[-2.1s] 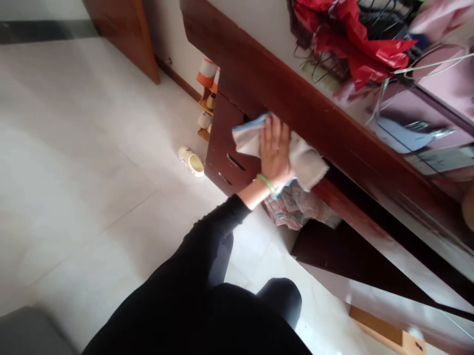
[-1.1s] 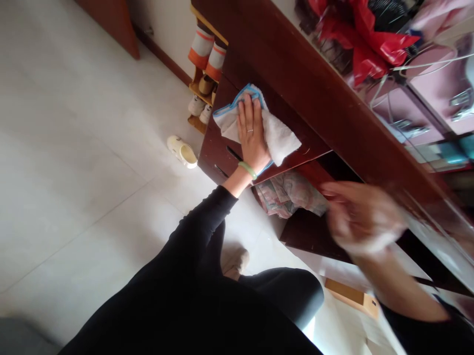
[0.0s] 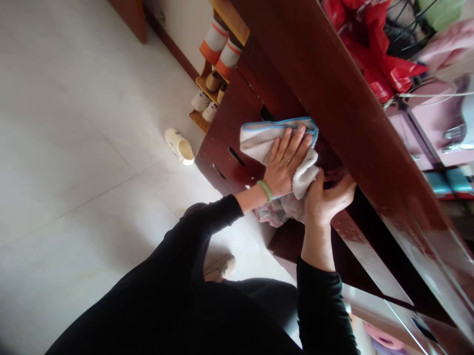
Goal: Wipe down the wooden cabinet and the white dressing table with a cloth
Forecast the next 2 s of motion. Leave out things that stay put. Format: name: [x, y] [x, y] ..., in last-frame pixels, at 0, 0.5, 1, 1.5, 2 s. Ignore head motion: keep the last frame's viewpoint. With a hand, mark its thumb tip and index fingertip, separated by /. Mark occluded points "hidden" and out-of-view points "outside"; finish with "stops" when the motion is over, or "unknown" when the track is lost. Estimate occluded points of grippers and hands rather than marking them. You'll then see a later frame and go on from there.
white cloth with blue trim: [283, 150] [284, 134] [234, 116] [262, 147] hidden
left hand: [313, 167]/[311, 139] [315, 137]/[299, 103] [249, 83]/[225, 72] [270, 142]/[262, 125] unknown
right hand: [317, 167]/[325, 177] [311, 167]/[325, 180] [305, 169]/[330, 183] [304, 178]/[331, 183] [306, 180]/[332, 185]

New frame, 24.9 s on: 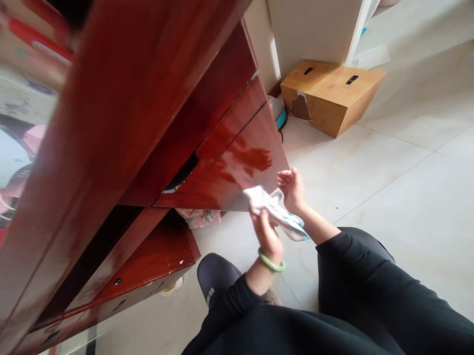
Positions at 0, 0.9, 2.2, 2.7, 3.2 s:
white cloth with blue trim: [274, 210] [255, 80] hidden [262, 93] [230, 60]
left hand: [256, 205]/[255, 192] [219, 210]/[233, 188] unknown
right hand: [293, 162]/[284, 174] [245, 76]/[238, 65] unknown

